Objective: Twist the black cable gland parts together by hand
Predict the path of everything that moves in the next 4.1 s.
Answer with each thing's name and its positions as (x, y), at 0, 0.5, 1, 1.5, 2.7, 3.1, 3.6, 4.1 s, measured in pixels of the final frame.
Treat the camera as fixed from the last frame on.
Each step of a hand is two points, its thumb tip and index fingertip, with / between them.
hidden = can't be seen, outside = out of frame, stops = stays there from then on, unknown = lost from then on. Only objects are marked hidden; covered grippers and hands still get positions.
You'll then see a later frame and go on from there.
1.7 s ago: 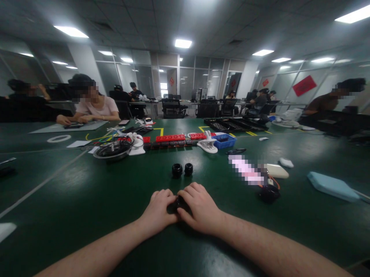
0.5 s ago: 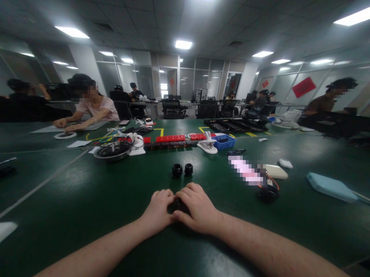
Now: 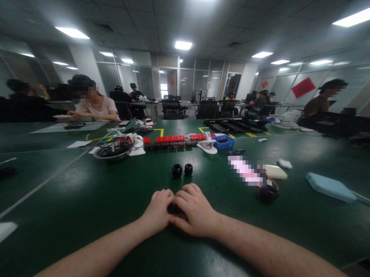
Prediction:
black cable gland: (175, 208) (173, 208) (176, 203) (176, 200) (180, 204) stops
right hand: (171, 221)/(174, 206) (170, 225)/(175, 212) (170, 234)/(177, 223) (178, 218)/(184, 217) (173, 221)/(188, 201) (176, 211)/(185, 198) (178, 212)/(182, 199) (178, 211)/(181, 198)

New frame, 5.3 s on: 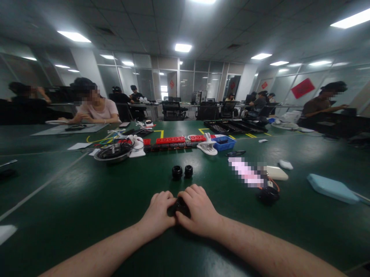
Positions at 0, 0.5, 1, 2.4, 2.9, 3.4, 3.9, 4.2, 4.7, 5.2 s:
right hand: (179, 213)/(178, 201) (173, 219)/(176, 205) (170, 227)/(172, 209) (178, 216)/(184, 217) (182, 208)/(188, 211) (178, 208)/(188, 203) (171, 219)/(187, 202) (172, 216)/(186, 203) (176, 212)/(182, 203) (177, 216)/(179, 206)

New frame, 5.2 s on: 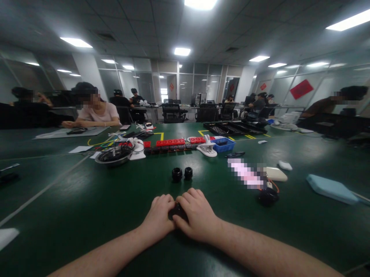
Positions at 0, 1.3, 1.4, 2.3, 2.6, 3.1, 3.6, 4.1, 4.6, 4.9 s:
right hand: (176, 217)/(178, 207) (170, 226)/(175, 212) (169, 227)/(174, 213) (169, 240)/(177, 227) (174, 230)/(181, 225) (180, 215)/(186, 218) (182, 205)/(190, 207) (173, 221)/(184, 204) (174, 219)/(180, 205) (175, 219)/(180, 206)

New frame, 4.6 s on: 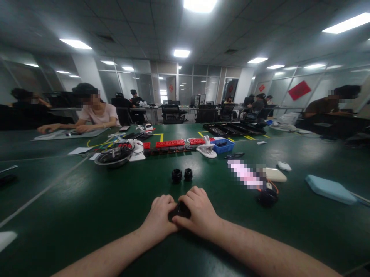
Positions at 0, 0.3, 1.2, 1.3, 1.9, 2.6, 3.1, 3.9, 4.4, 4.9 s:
left hand: (181, 220)/(176, 217) (182, 221)/(178, 217) (183, 222)/(178, 215) (183, 221)/(178, 216) (181, 221)/(177, 216) (181, 221)/(177, 215) (175, 213)/(175, 213) (183, 215)/(174, 211) stops
right hand: (175, 220)/(180, 206) (175, 220)/(180, 207) (178, 219)/(180, 206) (178, 220)/(181, 206) (177, 220)/(179, 207) (170, 233)/(174, 215) (172, 236)/(177, 227) (182, 207)/(190, 211) (176, 213)/(187, 205) (172, 220)/(187, 204)

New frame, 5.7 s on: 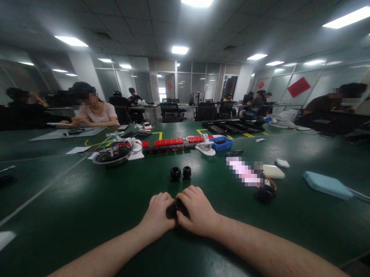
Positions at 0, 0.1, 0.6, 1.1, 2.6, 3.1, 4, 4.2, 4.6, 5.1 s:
left hand: (176, 215)/(175, 212) (177, 216)/(176, 212) (178, 217)/(176, 213) (178, 216)/(176, 214) (182, 215)/(173, 210) (184, 217)/(174, 212) (179, 216)/(176, 212) stops
right hand: (179, 213)/(177, 202) (179, 213)/(177, 202) (179, 215)/(177, 205) (178, 215)/(176, 203) (183, 204)/(191, 208) (176, 211)/(186, 203) (175, 215)/(179, 199) stops

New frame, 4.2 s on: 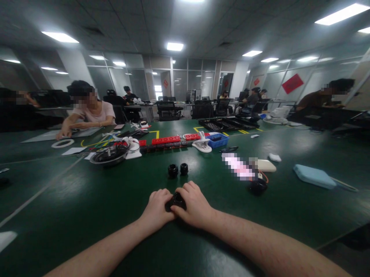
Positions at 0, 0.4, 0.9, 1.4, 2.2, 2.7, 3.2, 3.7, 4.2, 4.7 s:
left hand: (177, 210)/(174, 207) (177, 209)/(174, 206) (176, 209)/(173, 207) (178, 208)/(173, 206) (172, 206)/(173, 205) (170, 205)/(171, 204) (175, 204)/(172, 204) (177, 207)/(171, 204) (181, 207)/(172, 204) (179, 209)/(172, 206)
right hand: (173, 208)/(176, 197) (173, 207)/(177, 196) (173, 207)/(176, 196) (168, 214)/(174, 199) (163, 231)/(171, 215) (165, 228)/(173, 217) (171, 217)/(181, 213) (175, 207)/(184, 206) (177, 199)/(186, 199) (169, 215)/(182, 199)

